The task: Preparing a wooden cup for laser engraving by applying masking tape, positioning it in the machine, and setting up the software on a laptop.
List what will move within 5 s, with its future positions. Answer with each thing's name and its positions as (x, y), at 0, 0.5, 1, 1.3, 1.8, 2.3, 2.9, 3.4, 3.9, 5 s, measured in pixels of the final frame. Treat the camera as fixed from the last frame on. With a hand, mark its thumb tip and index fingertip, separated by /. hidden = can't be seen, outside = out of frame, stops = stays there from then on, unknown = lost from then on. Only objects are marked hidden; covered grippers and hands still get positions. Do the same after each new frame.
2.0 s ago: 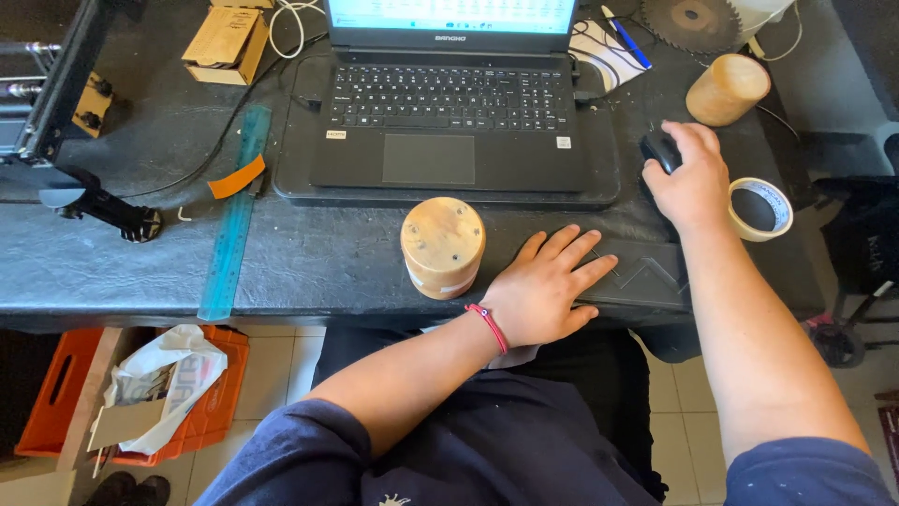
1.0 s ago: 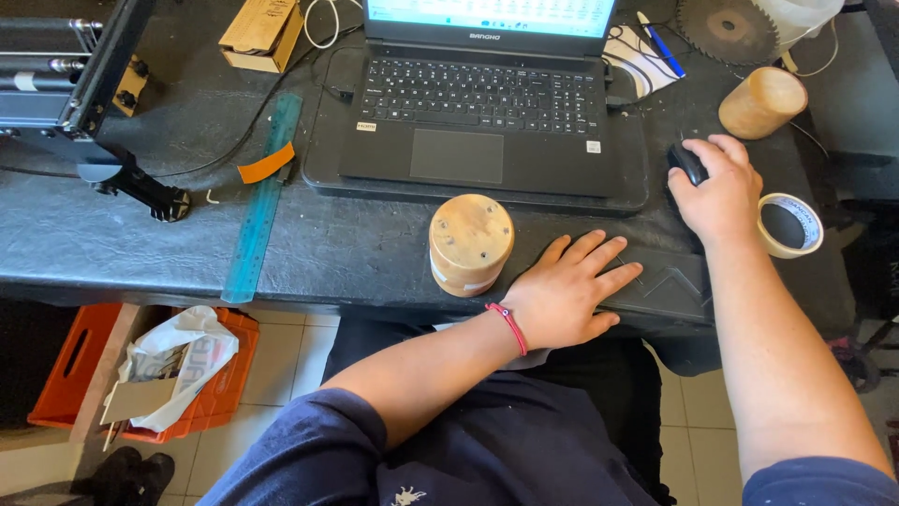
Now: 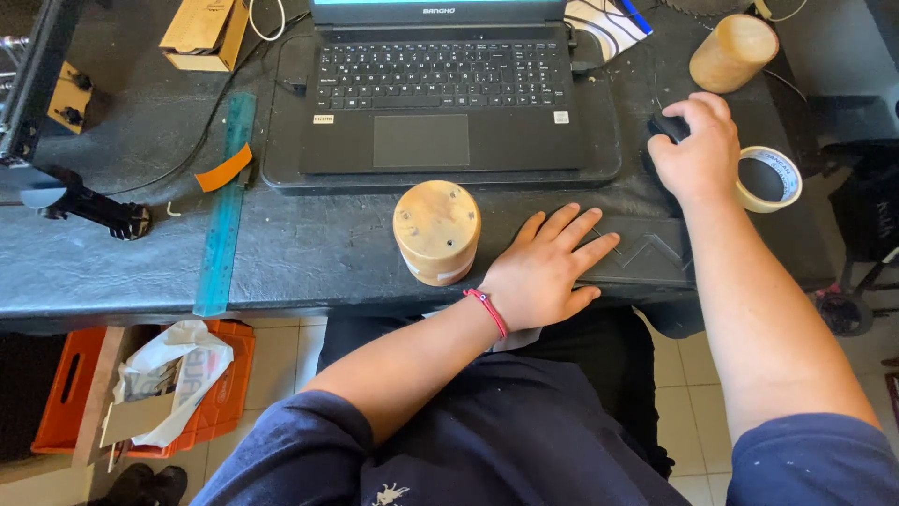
left hand: (597, 294)/(615, 236) (597, 294)/(615, 237) (597, 295)/(615, 238) (597, 295)/(615, 237) (594, 407)/(628, 399) outside (355, 54)/(359, 44) (364, 64)/(366, 54) (367, 66)/(371, 58) (370, 72)/(374, 65)
right hand: (664, 139)/(665, 115) (666, 138)/(666, 115) (665, 139)/(665, 115) (664, 138)/(664, 114) (658, 136)/(658, 108) (660, 134)/(672, 94) (659, 134)/(667, 99) (658, 136)/(668, 100) (657, 135)/(668, 105) (657, 136)/(664, 97)

